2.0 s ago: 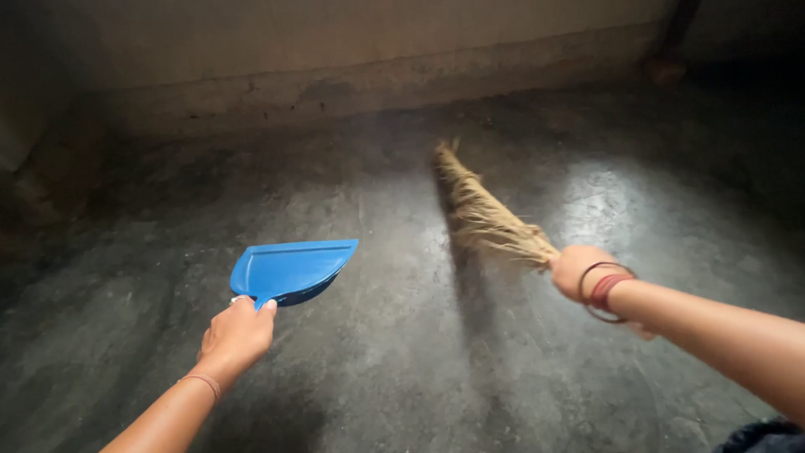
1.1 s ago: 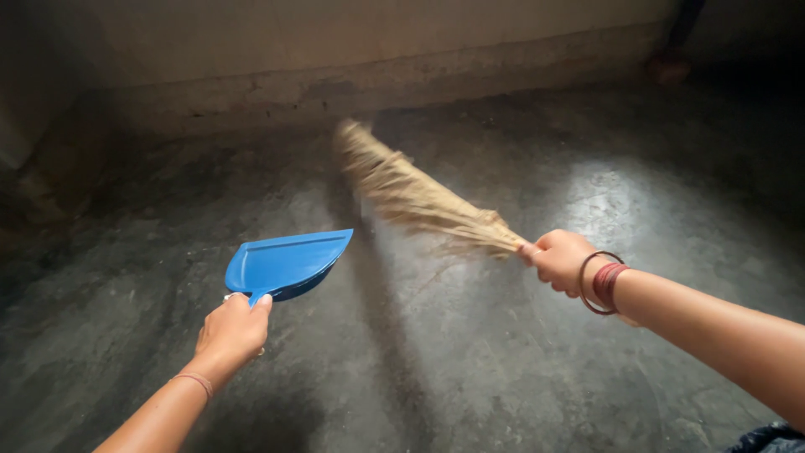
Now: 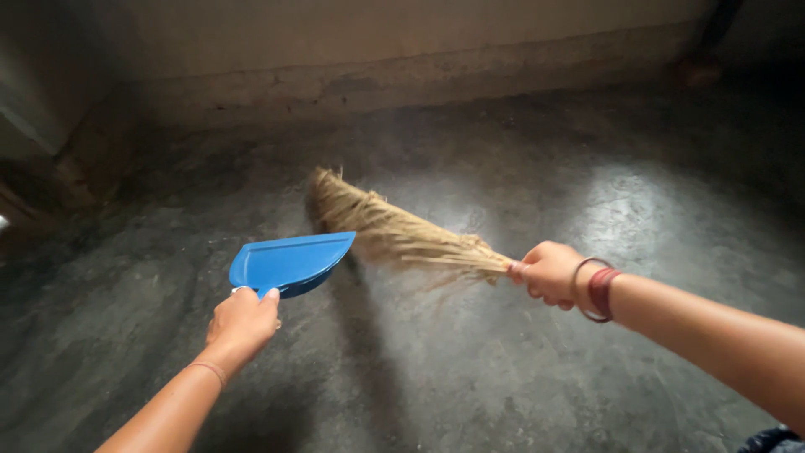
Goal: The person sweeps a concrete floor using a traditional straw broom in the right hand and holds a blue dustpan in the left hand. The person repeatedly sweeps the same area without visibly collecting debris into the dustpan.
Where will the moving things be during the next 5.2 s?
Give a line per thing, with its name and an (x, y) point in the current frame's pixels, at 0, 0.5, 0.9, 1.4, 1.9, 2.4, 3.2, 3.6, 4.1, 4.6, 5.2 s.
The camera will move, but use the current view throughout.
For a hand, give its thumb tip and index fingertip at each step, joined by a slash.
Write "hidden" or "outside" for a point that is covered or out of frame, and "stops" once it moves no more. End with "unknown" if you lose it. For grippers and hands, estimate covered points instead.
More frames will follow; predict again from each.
blue plastic dustpan: (288, 262) (290, 259) (288, 260) (304, 256) (282, 254) (287, 258) (280, 248) (278, 250) (286, 253) (286, 250) (284, 258)
straw broom: (409, 237) (503, 181) (486, 219) (403, 239) (500, 180) (459, 231) (453, 193) (478, 219) (425, 237) (490, 212) (417, 235)
left hand: (273, 290)/(264, 314) (274, 290)/(264, 313) (275, 289)/(266, 312) (283, 284)/(281, 314) (264, 285)/(261, 305) (267, 289)/(263, 310) (261, 283)/(262, 313) (261, 286)/(258, 321) (267, 288)/(261, 323) stops
right hand: (507, 266)/(519, 288) (573, 223)/(588, 253) (553, 257)/(569, 283) (516, 256)/(523, 278) (574, 225)/(578, 246) (538, 262)/(547, 284) (554, 231)/(562, 251) (558, 251)/(578, 274) (533, 261)/(543, 284) (578, 240)/(595, 265) (535, 255)/(541, 271)

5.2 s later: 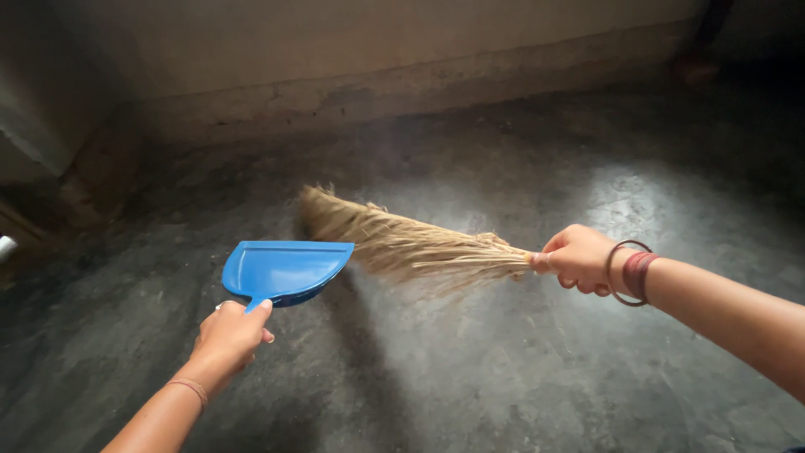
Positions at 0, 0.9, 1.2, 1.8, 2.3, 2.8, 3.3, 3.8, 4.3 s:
straw broom: (415, 244) (484, 230) (421, 254) (504, 195) (467, 240) (412, 252) (519, 198) (439, 252) (414, 229)
right hand: (533, 261)/(540, 277) (570, 263)/(581, 274) (521, 279)/(531, 297) (587, 238)/(596, 251) (555, 274)/(567, 286) (539, 266)/(539, 279) (600, 232)/(614, 244) (544, 284)/(550, 296) (549, 264)/(549, 276)

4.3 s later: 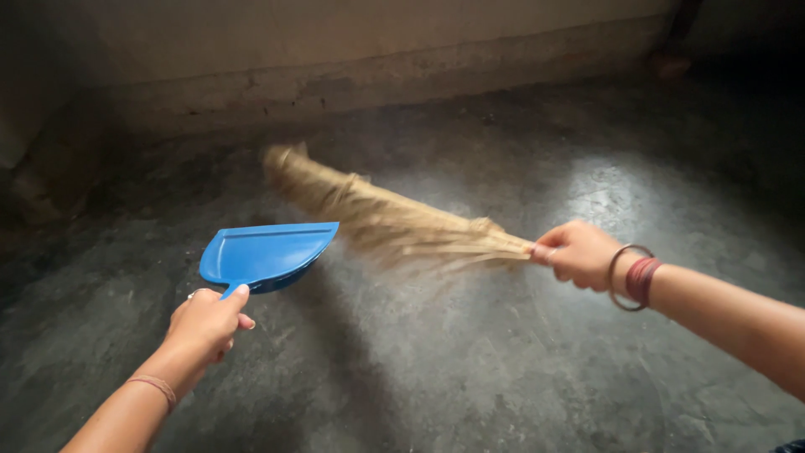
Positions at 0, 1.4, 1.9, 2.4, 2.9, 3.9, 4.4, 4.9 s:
straw broom: (396, 218) (439, 199) (482, 210) (424, 224) (495, 179) (426, 205) (481, 211) (415, 249)
right hand: (531, 249)/(531, 261) (564, 220)/(567, 232) (575, 235)/(587, 250) (549, 235)/(556, 248) (565, 228)/(587, 235) (553, 222)/(558, 234) (569, 235)/(586, 251) (536, 253)/(543, 262)

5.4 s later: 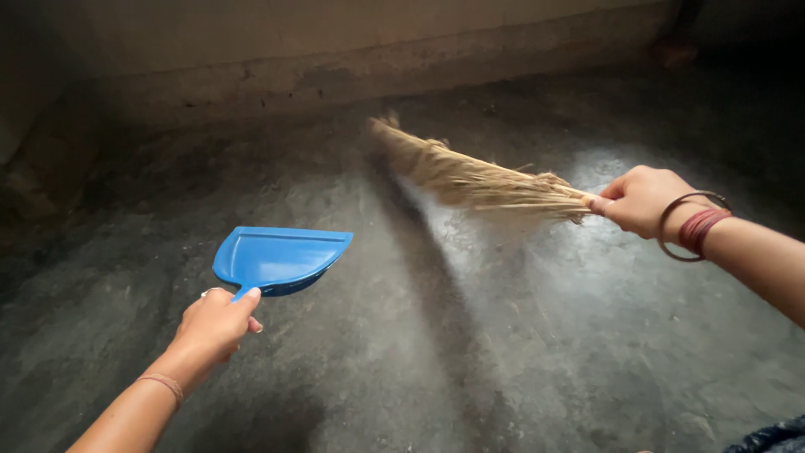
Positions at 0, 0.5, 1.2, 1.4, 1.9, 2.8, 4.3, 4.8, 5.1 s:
straw broom: (478, 180) (436, 226) (490, 190) (468, 210) (400, 253) (505, 204) (504, 205) (418, 246) (451, 186)
right hand: (590, 202)/(601, 209) (561, 232)/(570, 240) (590, 214)/(605, 219) (567, 231)/(578, 237) (528, 248)/(538, 257) (606, 230)/(618, 240) (601, 235)/(608, 243) (557, 262)/(551, 251) (600, 229)/(588, 216)

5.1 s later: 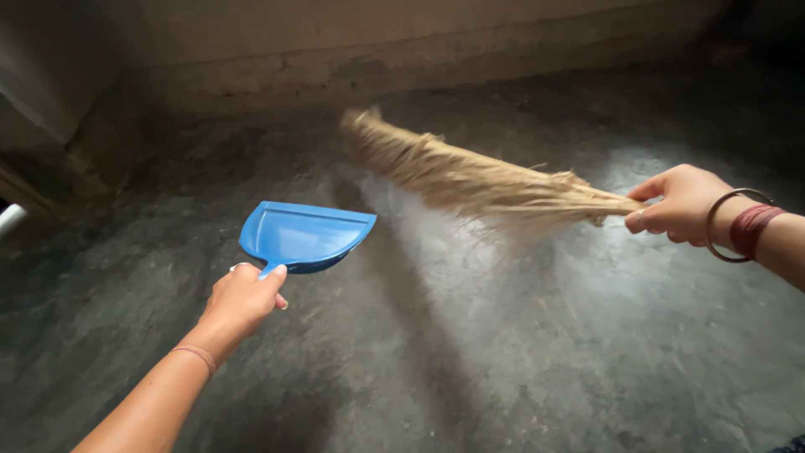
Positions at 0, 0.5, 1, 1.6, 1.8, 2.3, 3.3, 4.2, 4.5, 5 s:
blue plastic dustpan: (303, 234) (314, 232) (299, 236) (307, 235) (312, 234) (307, 239) (329, 229) (317, 233) (320, 225) (326, 223)
straw broom: (478, 177) (552, 202) (444, 238) (512, 199) (555, 194) (506, 216) (635, 186) (469, 228) (546, 187) (559, 211)
left hand: (280, 269)/(275, 304) (288, 266)/(282, 301) (276, 268)/(269, 303) (283, 268)/(276, 306) (287, 267)/(280, 304) (281, 272)/(273, 310) (300, 257)/(291, 289) (293, 262)/(288, 302) (292, 252)/(293, 284) (300, 253)/(300, 287)
right hand: (631, 227)/(618, 214) (666, 248)/(670, 242) (585, 261)/(580, 257) (649, 238)/(650, 230) (682, 239)/(683, 235) (624, 252)/(627, 250) (744, 248)/(754, 249) (614, 268)/(613, 259) (689, 257)/(691, 250) (666, 270)/(669, 265)

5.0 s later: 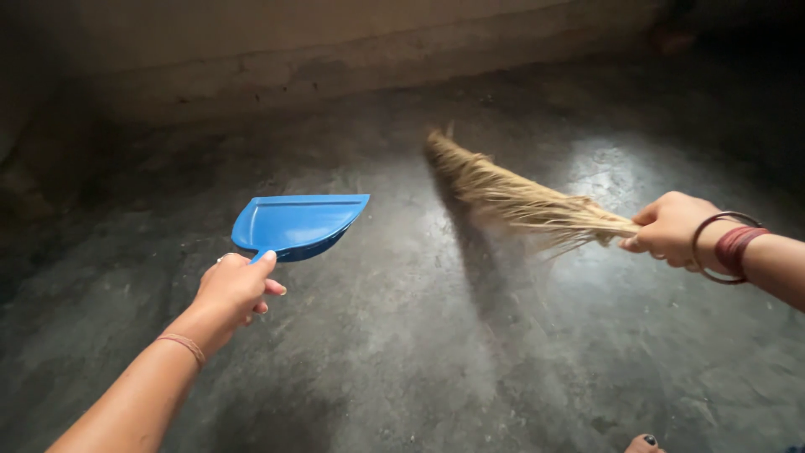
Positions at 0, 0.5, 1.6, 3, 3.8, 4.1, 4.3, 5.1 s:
blue plastic dustpan: (296, 224) (288, 227) (276, 232) (276, 229) (277, 226) (278, 230) stops
straw broom: (523, 198) (444, 207) (433, 218) (437, 217) (495, 195) (437, 215) (429, 213) (514, 186)
left hand: (271, 255)/(274, 289) (264, 258)/(264, 285) (253, 262)/(251, 287) (250, 259)/(251, 287) (248, 255)/(247, 284) (250, 259)/(250, 285) (250, 258)/(250, 287) (253, 260)/(250, 295)
right hand: (623, 246)/(626, 242) (579, 239)/(576, 232) (553, 246)/(541, 222) (566, 237)/(554, 222) (575, 220)/(568, 208) (546, 232)/(532, 223) (547, 215)/(537, 209) (597, 211)/(587, 211)

